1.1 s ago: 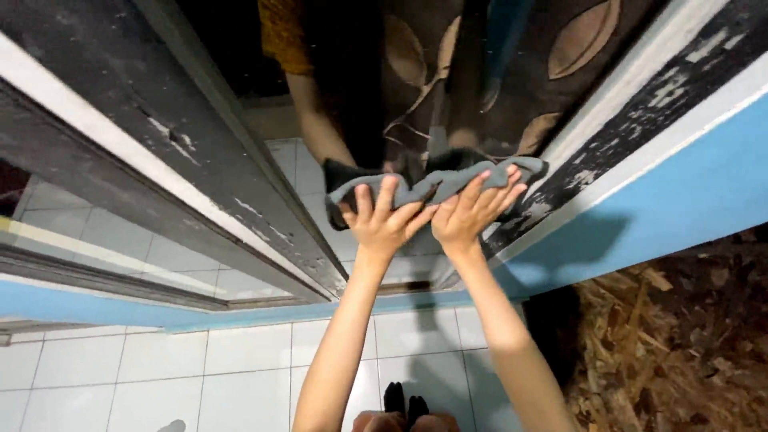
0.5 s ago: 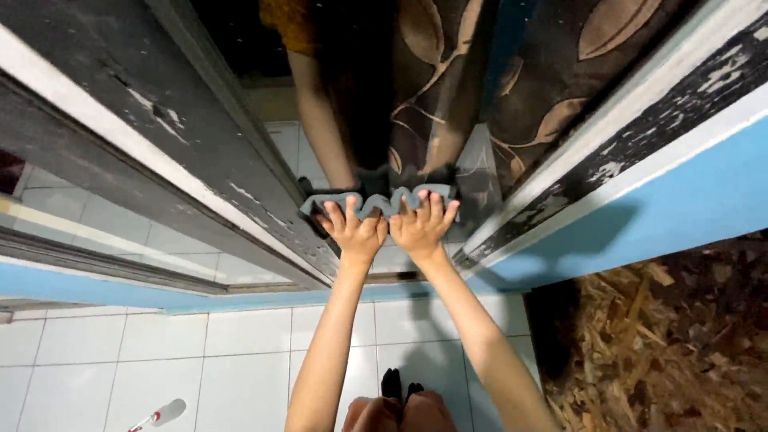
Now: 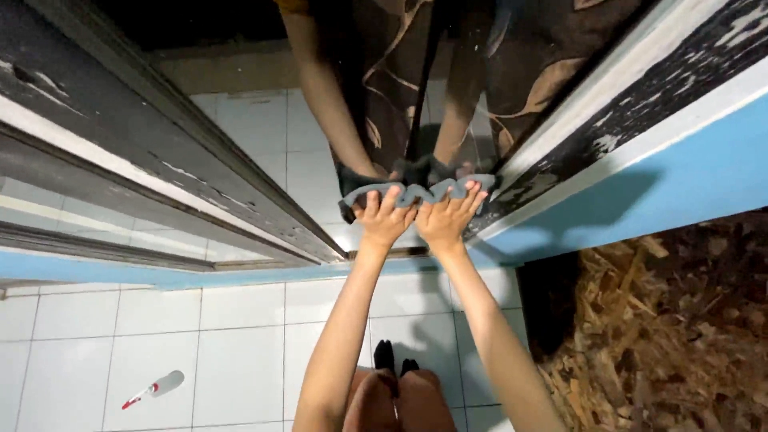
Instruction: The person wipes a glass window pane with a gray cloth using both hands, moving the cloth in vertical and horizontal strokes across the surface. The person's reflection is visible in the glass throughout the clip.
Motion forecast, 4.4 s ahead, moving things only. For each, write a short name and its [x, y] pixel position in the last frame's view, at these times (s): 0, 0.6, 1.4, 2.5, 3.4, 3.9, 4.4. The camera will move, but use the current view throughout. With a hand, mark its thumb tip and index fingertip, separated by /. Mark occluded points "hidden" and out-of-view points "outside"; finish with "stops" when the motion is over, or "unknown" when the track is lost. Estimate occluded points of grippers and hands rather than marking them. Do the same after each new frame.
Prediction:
gray cloth: [418, 194] [390, 216] [387, 265] [383, 256] [383, 273] [389, 285] [401, 319]
left hand: [416, 204]/[416, 192] [394, 222]/[392, 219] [387, 281]/[385, 269] [381, 264]/[384, 257] [383, 279]/[382, 273] [388, 297]/[377, 295] [386, 324]/[385, 323]
right hand: [429, 201]/[449, 181] [413, 221]/[423, 206] [397, 276]/[406, 261] [390, 258]/[396, 253] [390, 278]/[395, 271] [395, 286]/[401, 279] [415, 316]/[416, 310]

